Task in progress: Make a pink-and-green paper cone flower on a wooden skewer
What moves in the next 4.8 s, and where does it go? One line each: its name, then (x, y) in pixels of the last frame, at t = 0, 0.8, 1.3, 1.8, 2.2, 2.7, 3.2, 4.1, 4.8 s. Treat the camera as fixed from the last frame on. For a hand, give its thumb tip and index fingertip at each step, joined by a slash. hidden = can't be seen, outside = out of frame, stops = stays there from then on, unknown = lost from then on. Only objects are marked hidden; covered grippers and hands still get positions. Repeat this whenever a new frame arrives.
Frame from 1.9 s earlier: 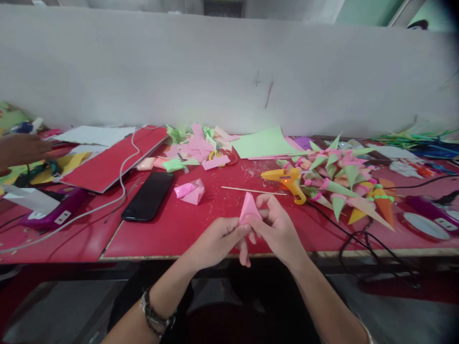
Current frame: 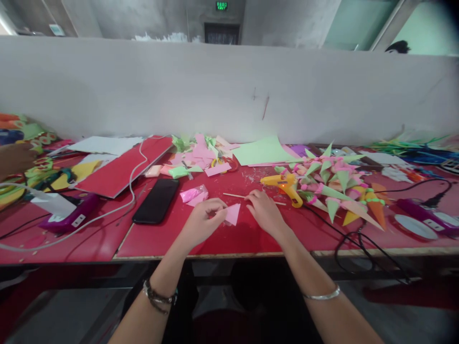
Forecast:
pink paper triangle: (232, 213) (231, 202) (233, 205) (240, 207) (242, 207) (241, 207) (239, 209) (239, 204) (241, 203)
wooden skewer: (251, 198) (237, 206) (237, 210) (237, 215) stops
left hand: (226, 210)/(222, 224) (226, 203)/(224, 213) (229, 204)/(232, 213) (233, 208)/(234, 218) (234, 207)/(237, 218) (231, 204)/(232, 227) (228, 201)/(224, 227) (227, 201)/(224, 224) (232, 206)/(230, 222)
right hand: (249, 204)/(244, 200) (243, 211)/(237, 212) (241, 214)/(236, 215) (239, 215)/(234, 213) (240, 215)/(234, 210) (240, 214)/(234, 209) (240, 215)/(240, 221) (237, 215)/(236, 220) (240, 215)/(245, 229)

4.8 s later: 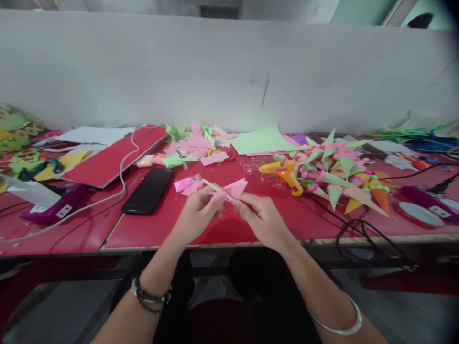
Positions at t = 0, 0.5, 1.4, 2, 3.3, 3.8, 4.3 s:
pink paper triangle: (235, 189) (238, 196) (240, 204) (234, 194) (199, 174) stops
wooden skewer: (232, 199) (229, 202) (226, 204) (229, 201) (229, 184) stops
left hand: (225, 191)/(223, 210) (230, 200)/(220, 222) (227, 196)/(217, 223) (224, 187)/(220, 221) (182, 169)/(194, 197) (186, 170)/(195, 197) (186, 169)/(196, 199)
right hand: (233, 201)/(239, 217) (232, 208)/(242, 224) (229, 209)/(225, 223) (229, 204)/(247, 166) (302, 165)/(291, 174) (243, 208)/(240, 198) (233, 208)/(232, 212)

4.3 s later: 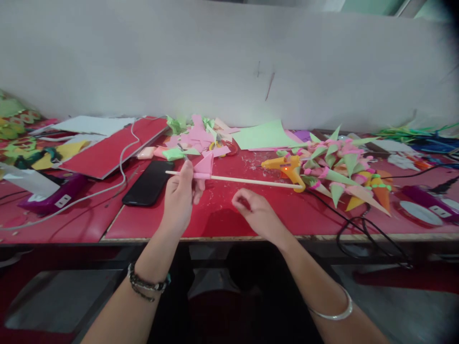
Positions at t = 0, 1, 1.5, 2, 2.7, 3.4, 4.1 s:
right hand: (235, 202)/(234, 206) (288, 176)/(290, 175) (305, 173)/(310, 177) (321, 169)/(325, 175) (221, 205)/(221, 208) (248, 184)/(246, 185) (306, 172)/(301, 176)

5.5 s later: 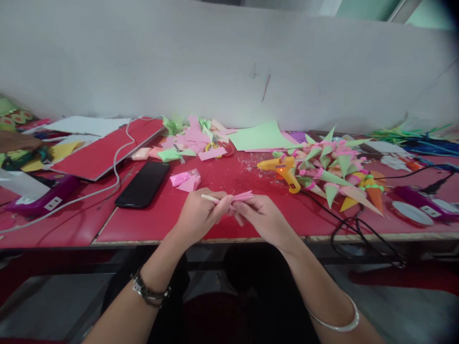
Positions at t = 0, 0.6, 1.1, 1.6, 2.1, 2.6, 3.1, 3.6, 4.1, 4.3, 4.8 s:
pink paper triangle: (242, 198) (239, 198) (225, 206) (240, 203) (237, 207) (235, 205) (229, 197) (231, 201) (256, 185) (266, 178) (266, 178)
wooden skewer: (219, 202) (219, 198) (217, 195) (227, 200) (223, 204) (223, 200) (223, 196) (223, 197) (252, 179) (250, 176) (236, 194)
pink paper triangle: (187, 185) (187, 185) (187, 185) (187, 185) (187, 185) (187, 185) (187, 185) (187, 185) (187, 185) (187, 185) (199, 187)
left hand: (230, 196)/(223, 220) (226, 187)/(223, 216) (220, 183)/(219, 214) (228, 189)/(222, 211) (227, 192)/(219, 223) (231, 195)/(224, 217) (227, 188)/(219, 215) (228, 189)/(221, 215) (197, 172)/(193, 165) (193, 183)/(187, 168) (194, 188)/(193, 187)
right hand: (232, 202)/(228, 216) (231, 202)/(224, 206) (236, 206)/(223, 194) (233, 206)/(224, 214) (230, 210)/(225, 222) (229, 206)/(232, 225) (234, 206)/(229, 196) (231, 204)/(232, 213) (244, 198)/(260, 163) (250, 191)/(249, 166) (240, 197)/(230, 194)

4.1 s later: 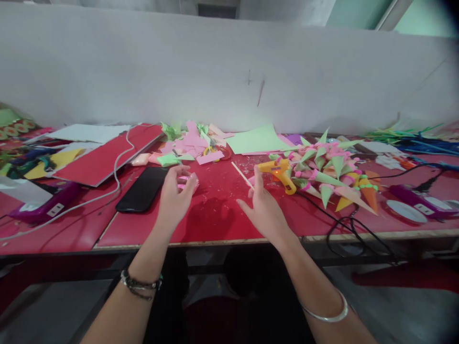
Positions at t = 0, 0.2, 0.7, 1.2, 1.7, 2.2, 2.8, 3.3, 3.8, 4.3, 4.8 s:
pink paper triangle: (250, 187) (259, 181) stops
wooden skewer: (248, 182) (246, 179) (233, 197) (227, 195) (231, 192) (219, 196) (225, 197) (224, 197) (232, 197) (222, 206) (218, 208)
pink paper triangle: (185, 187) (185, 187) (196, 190) (220, 205) (219, 187) (219, 191) (229, 192) (233, 192) (237, 192) (235, 201) (233, 206)
left hand: (194, 177)/(191, 170) (191, 187)/(185, 172) (193, 191)/(192, 191) (226, 203)/(228, 195) (224, 191)/(229, 202) (229, 195)/(230, 215) (225, 191)/(222, 207) (228, 195)/(224, 213) (236, 204)/(232, 223) (228, 201)/(218, 227) (225, 199)/(222, 223)
right hand: (241, 200)/(255, 166) (246, 193)/(245, 170) (237, 199)/(227, 197) (228, 201)/(224, 200) (236, 195)/(235, 179) (229, 200)/(219, 196) (232, 198)/(228, 198) (232, 199)/(227, 196) (235, 197)/(231, 204) (232, 205)/(224, 208) (228, 208)/(218, 215)

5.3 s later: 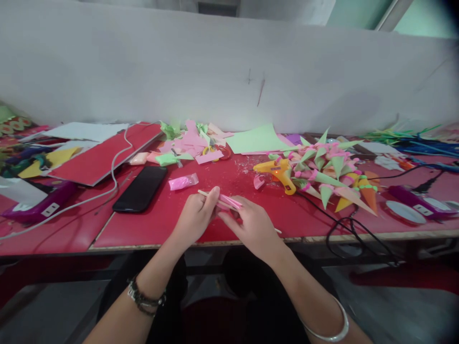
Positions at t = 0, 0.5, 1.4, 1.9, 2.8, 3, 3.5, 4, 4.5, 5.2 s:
wooden skewer: (233, 208) (228, 206) (229, 206) (222, 205) (220, 201) (221, 199) (214, 208) (280, 226) (271, 211) (213, 205)
pink paper triangle: (228, 203) (228, 202) (228, 203) (232, 204) (225, 207) (225, 201) (222, 214) (216, 206) (210, 204) (214, 205)
left hand: (219, 188)/(212, 218) (216, 188)/(208, 215) (220, 191)/(212, 217) (218, 188)/(213, 217) (223, 194)/(218, 221) (221, 189)/(214, 218) (223, 198)/(215, 222) (215, 191)/(210, 211) (208, 189)/(199, 215) (212, 191)/(205, 217)
right hand: (221, 211)/(222, 209) (225, 205)/(220, 212) (226, 207)/(221, 203) (229, 206)/(230, 217) (228, 209)/(223, 223) (233, 209)/(225, 199) (223, 214)/(224, 234) (226, 212)/(220, 207) (222, 207)/(216, 201) (217, 210)/(212, 205)

